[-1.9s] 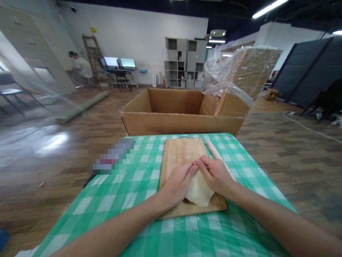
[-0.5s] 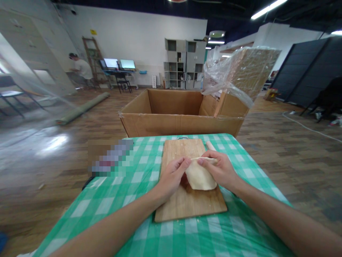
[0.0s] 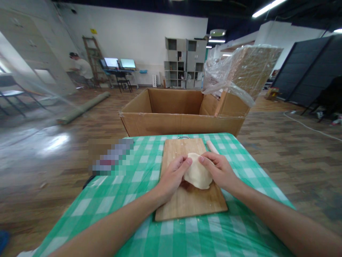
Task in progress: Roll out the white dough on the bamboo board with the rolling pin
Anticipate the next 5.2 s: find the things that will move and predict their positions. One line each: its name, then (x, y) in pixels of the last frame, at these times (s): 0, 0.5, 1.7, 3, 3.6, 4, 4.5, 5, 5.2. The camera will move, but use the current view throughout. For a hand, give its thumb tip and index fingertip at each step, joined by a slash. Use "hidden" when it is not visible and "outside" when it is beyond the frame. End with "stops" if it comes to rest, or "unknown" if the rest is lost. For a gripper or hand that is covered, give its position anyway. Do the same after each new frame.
white dough: (198, 172) (202, 190) (197, 170) (187, 170) stops
pale wooden rolling pin: (215, 151) (215, 151) (215, 151) (188, 163) (185, 154) (186, 160) (184, 162) (183, 152) (183, 154)
left hand: (191, 159)/(195, 164) (198, 167)/(201, 175) (193, 160)/(194, 162) (180, 162)/(178, 155) (179, 147)/(178, 139) (180, 157)/(177, 149) (179, 162)/(175, 152) (177, 147)/(177, 144) (179, 149)/(176, 144)
right hand: (199, 160)/(199, 169) (197, 163)/(202, 176) (201, 149)/(201, 160) (197, 164)/(200, 163) (189, 145)/(191, 143) (191, 156)/(194, 148) (190, 160)/(192, 147) (185, 144)/(189, 137) (185, 147)/(190, 139)

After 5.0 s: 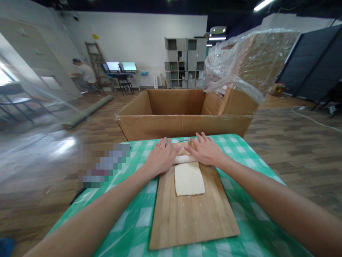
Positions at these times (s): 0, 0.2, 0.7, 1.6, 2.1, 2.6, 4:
pale wooden rolling pin: (184, 158) (184, 160) (186, 178) (184, 159) (185, 179) (185, 165) (185, 177)
left hand: (177, 152)/(178, 148) (180, 154)/(177, 148) (182, 190)/(175, 167) (180, 154)/(176, 147) (180, 197)/(172, 170) (179, 164)/(171, 152) (183, 191)/(175, 166)
right hand: (186, 149)/(191, 140) (187, 153)/(192, 142) (194, 192)/(195, 162) (187, 151)/(190, 140) (194, 205)/(196, 167) (188, 171)/(189, 150) (193, 199)/(194, 164)

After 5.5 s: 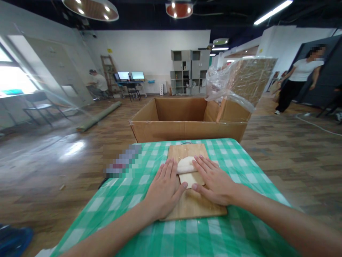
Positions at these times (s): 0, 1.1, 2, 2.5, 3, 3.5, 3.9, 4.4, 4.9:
pale wooden rolling pin: (186, 169) (185, 165) (186, 160) (188, 166) (188, 169) (186, 160) (190, 172) (187, 160) (190, 168)
left hand: (185, 183)/(178, 163) (184, 172)/(178, 156) (184, 159)/(179, 154) (187, 181)/(180, 161) (185, 181)/(180, 164) (186, 163)/(181, 155) (188, 195)/(184, 171) (186, 153)/(183, 148) (186, 163)/(181, 157)
right hand: (192, 187)/(192, 162) (188, 176)/(191, 157) (191, 156)/(189, 152) (194, 176)/(194, 159) (196, 188)/(196, 164) (193, 159)/(193, 151) (199, 193)/(198, 166) (192, 156)/(190, 153) (194, 174)/(197, 158)

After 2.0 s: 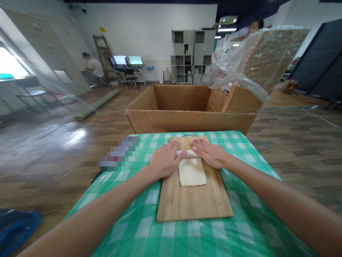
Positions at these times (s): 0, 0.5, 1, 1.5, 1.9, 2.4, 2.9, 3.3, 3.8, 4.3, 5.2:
pale wooden rolling pin: (188, 154) (190, 162) (190, 165) (188, 154) (192, 169) (189, 154) (191, 163) (191, 178) (189, 161) (191, 165) (191, 176)
left hand: (185, 154)/(179, 147) (188, 178)/(180, 155) (186, 178)/(181, 159) (187, 158)/(182, 149) (190, 195)/(185, 168) (187, 147)/(184, 141) (187, 158)/(181, 150) (190, 198)/(181, 168) (186, 158)/(183, 151) (188, 165)/(182, 151) (189, 188)/(184, 166)
right hand: (193, 150)/(190, 146) (196, 173)/(196, 154) (199, 187)/(198, 159) (196, 153)/(195, 144) (202, 193)/(201, 161) (194, 150)/(192, 146) (196, 171)/(199, 152) (205, 219)/(202, 175) (194, 160)/(194, 149) (195, 171)/(198, 153) (194, 163)/(195, 151)

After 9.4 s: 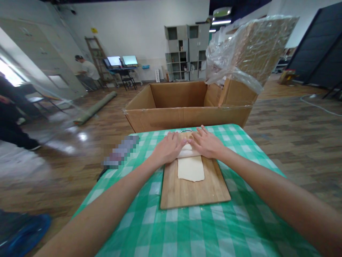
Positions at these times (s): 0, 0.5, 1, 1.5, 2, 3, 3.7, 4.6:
white dough: (190, 164) (190, 164) (190, 164) (191, 163) (190, 164) (193, 150) (190, 149) (191, 157)
pale wooden rolling pin: (188, 153) (189, 174) (188, 177) (193, 129) (189, 135) (209, 113) (197, 128) (194, 132)
left hand: (184, 145)/(184, 143) (195, 198)/(185, 164) (160, 145)/(163, 145) (190, 159)/(181, 152) (186, 154)/(182, 149) (193, 150)/(198, 146) (185, 134)/(187, 137) (187, 151)/(184, 142)
right hand: (189, 144)/(191, 138) (201, 185)/(198, 162) (215, 176)/(208, 174) (196, 142)/(199, 143) (195, 148)/(196, 148) (203, 126)/(201, 127) (199, 141)/(204, 144) (196, 146)/(199, 146)

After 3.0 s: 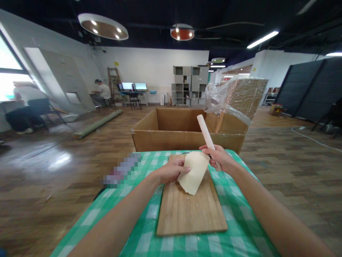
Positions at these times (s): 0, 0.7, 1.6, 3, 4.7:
white dough: (193, 172) (190, 171) (190, 180) stops
pale wooden rolling pin: (208, 139) (197, 152) (194, 155) (188, 164) (186, 161)
left hand: (194, 172)/(197, 168) (187, 156)/(188, 160) (187, 173)/(185, 164) unknown
right hand: (202, 151)/(201, 151) (199, 164)/(203, 167) (195, 169)/(198, 169) (192, 156)/(190, 154) unknown

